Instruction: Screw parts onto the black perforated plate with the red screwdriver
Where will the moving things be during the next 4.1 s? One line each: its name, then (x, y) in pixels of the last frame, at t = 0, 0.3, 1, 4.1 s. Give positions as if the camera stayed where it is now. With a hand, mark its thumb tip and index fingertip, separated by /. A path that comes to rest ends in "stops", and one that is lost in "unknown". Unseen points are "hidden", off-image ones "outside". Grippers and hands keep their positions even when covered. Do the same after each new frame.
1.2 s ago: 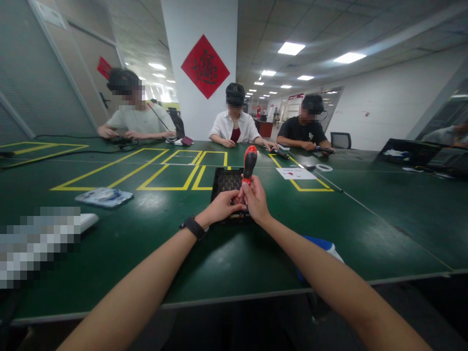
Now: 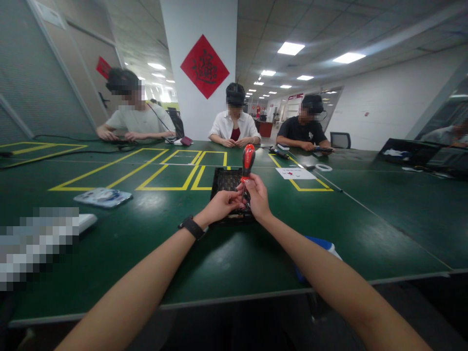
red and black screwdriver: (247, 170) (248, 169) (248, 169) (217, 188)
black perforated plate: (231, 193) (231, 193) (231, 193) (344, 206)
left hand: (245, 206)/(246, 205) (246, 206)/(244, 204) (245, 202)/(246, 202) (220, 198)/(213, 205)
right hand: (250, 181)/(246, 177) (246, 181)/(249, 177) (250, 179)/(247, 175) (356, 224)/(364, 228)

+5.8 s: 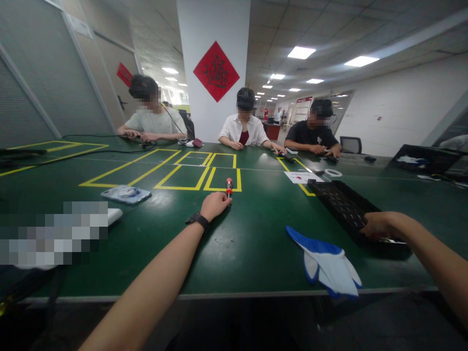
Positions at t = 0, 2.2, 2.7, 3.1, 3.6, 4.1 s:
right hand: (362, 232)/(368, 237) (384, 234)/(389, 239) unknown

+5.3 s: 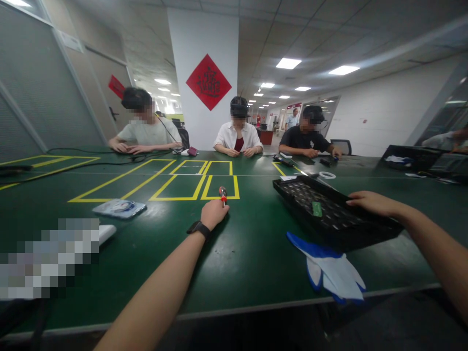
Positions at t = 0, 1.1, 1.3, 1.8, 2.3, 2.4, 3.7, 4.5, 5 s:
red and black screwdriver: (223, 197) (221, 179) (227, 176) (275, 187) (267, 202) (268, 202) hidden hidden (268, 206)
black perforated plate: (329, 208) (241, 209) stops
small green circuit board: (317, 209) (234, 209) (234, 209) (234, 209) (235, 208) (237, 209) (243, 209) (239, 213) (236, 228)
left hand: (227, 206)/(223, 212) (223, 195)/(220, 200) (227, 194)/(223, 198) (242, 200)/(236, 204) (235, 215)/(233, 201) (234, 214)/(233, 200) (237, 208)/(235, 209) (228, 199)/(219, 206) (221, 201)/(217, 208)
right hand: (341, 200)/(343, 204) (261, 207)/(265, 213) (261, 198)/(264, 204) (275, 181)/(268, 186) (266, 206)/(270, 208) (267, 206)/(270, 207) (252, 209)/(250, 208) (246, 215)/(244, 214) (243, 228)/(242, 227)

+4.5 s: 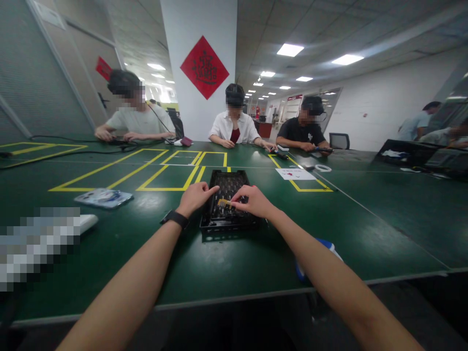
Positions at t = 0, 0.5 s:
small green circuit board: (226, 203) (223, 219)
right hand: (233, 205)/(232, 204) (230, 219)/(229, 218)

